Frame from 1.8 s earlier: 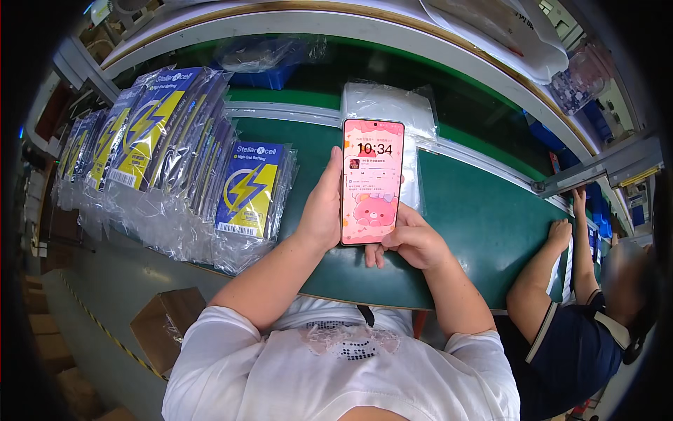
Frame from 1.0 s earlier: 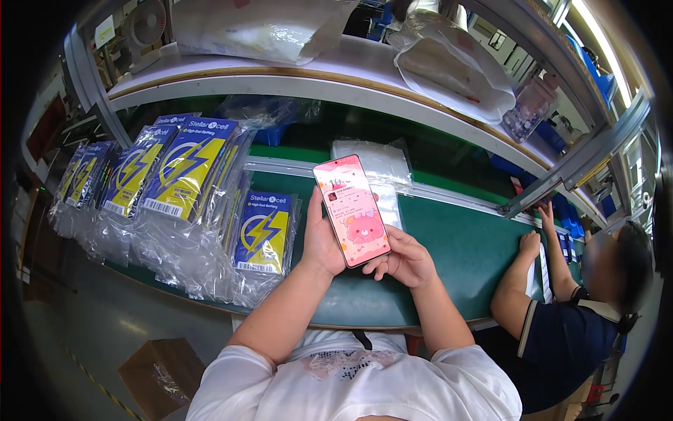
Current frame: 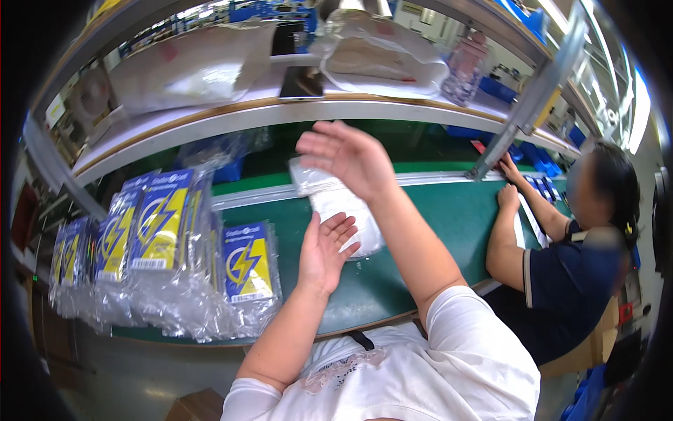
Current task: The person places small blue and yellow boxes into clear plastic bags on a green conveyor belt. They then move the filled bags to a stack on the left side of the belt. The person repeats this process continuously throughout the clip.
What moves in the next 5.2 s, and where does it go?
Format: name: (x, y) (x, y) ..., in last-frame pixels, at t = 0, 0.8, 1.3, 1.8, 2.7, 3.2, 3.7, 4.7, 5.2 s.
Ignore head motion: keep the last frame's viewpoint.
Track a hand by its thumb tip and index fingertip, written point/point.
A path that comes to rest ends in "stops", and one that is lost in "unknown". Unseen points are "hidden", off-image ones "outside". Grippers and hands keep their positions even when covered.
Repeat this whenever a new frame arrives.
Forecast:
left hand: (315, 213)/(345, 216) (432, 337)/(431, 337) (392, 353)/(395, 352) (392, 354)/(396, 352) (392, 356)/(395, 353) (392, 358)/(394, 355) (395, 359)/(396, 355) (348, 233)/(351, 233) (342, 253)/(342, 243)
right hand: (340, 126)/(314, 129) (400, 172)/(395, 178) (399, 175)/(393, 180) (398, 176)/(393, 180) (404, 174)/(398, 180) (400, 174)/(395, 179) (397, 174)/(394, 179) (397, 174)/(393, 177) (416, 176)/(427, 170)

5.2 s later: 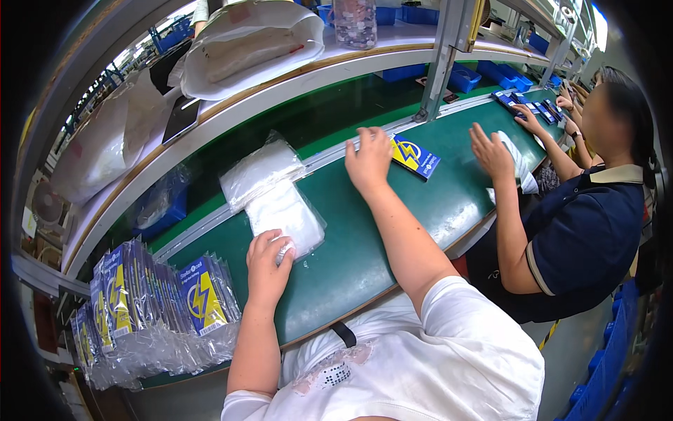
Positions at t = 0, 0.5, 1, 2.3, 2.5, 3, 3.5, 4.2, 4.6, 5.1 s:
blue and yellow battery box: (413, 157) (387, 166) (376, 174) (302, 250) (294, 249) (296, 208) (319, 241) (200, 288) stops
clear plastic bag: hidden hidden hidden (284, 217) (279, 225) (296, 216) (318, 245) (203, 293) (205, 302) (205, 302)
left hand: (291, 254)/(288, 244) (298, 263)/(294, 252) (282, 248)/(281, 238) (273, 249)/(274, 238) (270, 239)/(262, 225) (299, 265)/(321, 253) (293, 267)/(316, 251) (222, 298)/(191, 285) (279, 284)/(240, 256) outside
right hand: (350, 143)/(360, 131) (372, 184)/(374, 171) (365, 196)/(386, 162) (307, 237)/(310, 231) (306, 240)/(310, 242) (314, 251)/(312, 197) (301, 307)/(285, 298) (320, 192)/(314, 193) (345, 156)/(341, 159) (340, 161)/(337, 164)

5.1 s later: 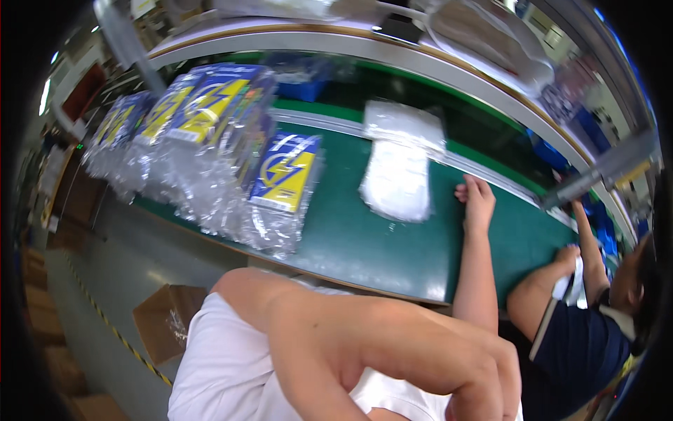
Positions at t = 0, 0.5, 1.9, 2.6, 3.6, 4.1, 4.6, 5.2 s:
left hand: outside outside (439, 288)/(427, 300) stops

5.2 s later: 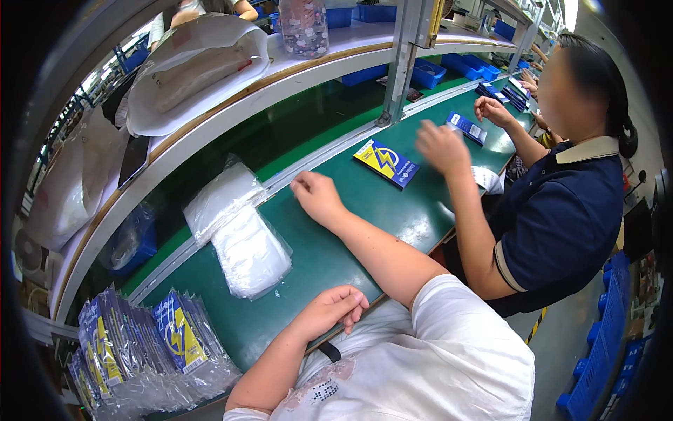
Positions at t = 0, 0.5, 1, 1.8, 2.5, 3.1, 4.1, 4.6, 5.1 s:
blue and yellow battery box: (385, 163) (386, 166) (360, 184) (273, 285) (285, 293) (282, 283) (272, 254) (307, 302) (176, 332)
clear plastic bag: hidden hidden hidden (242, 254) (246, 247) (244, 247) (268, 254) (307, 308) (179, 340)
left hand: (359, 294)/(365, 307) (360, 290)/(367, 303) (279, 283)/(269, 268) (234, 274)/(232, 263) (231, 281)/(230, 273) (241, 284)/(237, 275) (287, 289)/(293, 259) (290, 275)/(325, 277) (208, 335)/(178, 311)
right hand: (294, 182)/(297, 184) (347, 163)/(360, 140) (349, 188)/(368, 163) (274, 266)/(262, 258) (280, 285)/(268, 263) (279, 272)/(271, 252) (298, 285)/(288, 220) (298, 314)/(282, 304) (301, 286)/(292, 278)

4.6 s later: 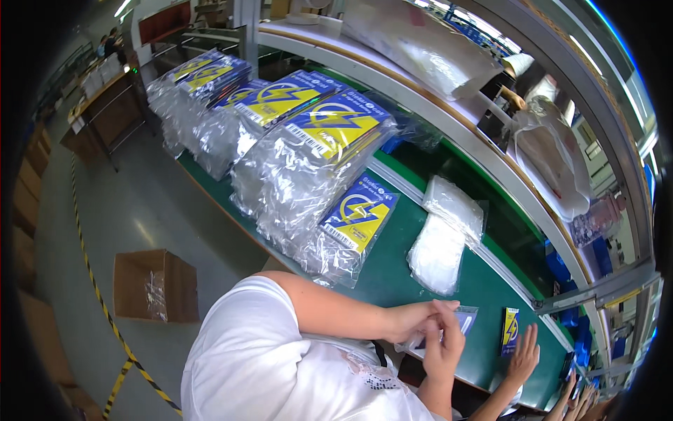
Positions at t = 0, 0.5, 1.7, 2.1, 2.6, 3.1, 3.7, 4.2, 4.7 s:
blue and yellow battery box: (447, 324) (369, 210) (360, 209) stops
clear plastic bag: (444, 326) (365, 217) (357, 218) stops
blue and yellow battery box: (510, 332) (510, 332) (506, 311) (491, 308) (479, 320) (444, 307) (453, 300) (443, 287) (473, 316)
clear plastic bag: hidden hidden hidden hidden (446, 262) (443, 255) (450, 262) (446, 238) (466, 313)
left hand: (453, 301)/(457, 326) (378, 246)/(398, 212) (413, 291)/(423, 279) (415, 271)/(421, 269) (421, 266)/(432, 261) (414, 262)/(424, 257) (423, 272)/(429, 266) (425, 264)/(433, 258) (438, 305)/(451, 303)
right hand: (432, 321)/(435, 305) (449, 312)/(448, 302) (481, 306)/(482, 298) (476, 303)/(496, 304) (483, 307)/(462, 289) (440, 296)/(434, 271) (444, 291)/(444, 296) (414, 320)/(456, 283) (411, 339)/(412, 326)

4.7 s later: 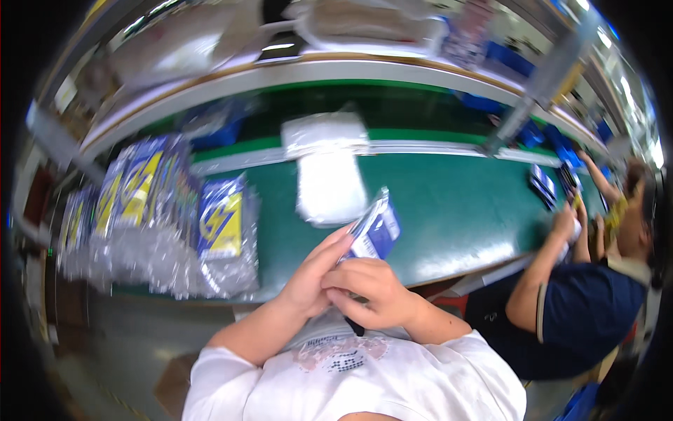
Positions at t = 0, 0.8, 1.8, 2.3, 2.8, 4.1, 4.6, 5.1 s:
blue and yellow battery box: (373, 232) (198, 217) stops
clear plastic bag: (370, 230) (199, 228) stops
blue and yellow battery box: hidden hidden (474, 190) (474, 190) (474, 190) (446, 209) (417, 198) (395, 215)
left hand: (346, 240)/(367, 225) (293, 234)/(269, 198) (295, 226)/(271, 207) (283, 223)/(260, 205) (266, 202)/(252, 194) (314, 219)/(320, 211) (321, 207)/(324, 199) (315, 219)/(324, 208)
right hand: (342, 292)/(328, 283) (359, 249)/(354, 243) (366, 235)/(359, 233) unknown

